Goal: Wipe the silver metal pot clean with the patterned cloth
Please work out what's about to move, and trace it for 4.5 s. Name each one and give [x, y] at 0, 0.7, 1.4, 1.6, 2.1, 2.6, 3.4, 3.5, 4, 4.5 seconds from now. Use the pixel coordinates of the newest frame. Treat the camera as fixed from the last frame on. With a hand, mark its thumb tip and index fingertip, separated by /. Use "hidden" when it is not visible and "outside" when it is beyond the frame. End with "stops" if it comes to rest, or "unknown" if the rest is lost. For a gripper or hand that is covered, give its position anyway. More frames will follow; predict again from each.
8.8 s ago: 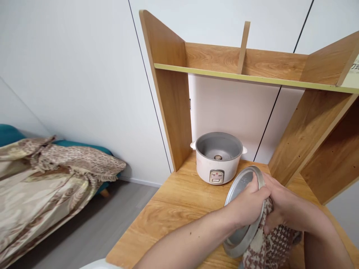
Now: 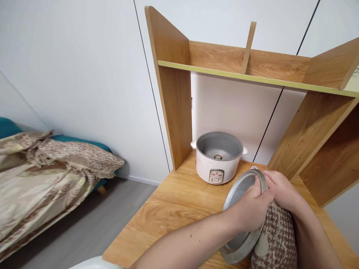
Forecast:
left hand: [273, 189]/[276, 175] [270, 187]/[274, 176] [268, 183]/[270, 173] [269, 185]/[272, 176] [267, 183]/[271, 173] [267, 184]/[272, 175] [272, 191]/[275, 177] [274, 191]/[275, 178] [272, 187]/[274, 177] [277, 204]/[278, 182]
right hand: [259, 173]/[265, 187] [261, 175]/[264, 185] [260, 185]/[252, 188] [259, 177]/[251, 184] [259, 180]/[248, 182] [260, 184]/[248, 178] [259, 184]/[248, 182] [259, 185]/[248, 183] [260, 180]/[251, 186] [261, 177]/[252, 174]

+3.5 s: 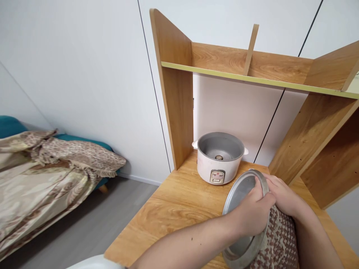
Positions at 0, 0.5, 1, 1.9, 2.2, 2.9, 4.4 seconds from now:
left hand: [275, 192]/[277, 179] [273, 188]/[275, 178] [278, 205]/[280, 183] [278, 210]/[284, 178] [279, 211]/[287, 179] [286, 212]/[286, 183] [278, 198]/[281, 181]
right hand: [260, 186]/[249, 183] [261, 181]/[252, 186] [262, 178]/[253, 174] [264, 175]/[255, 181] [264, 174]/[254, 181] [262, 176]/[262, 189] [262, 183]/[261, 192]

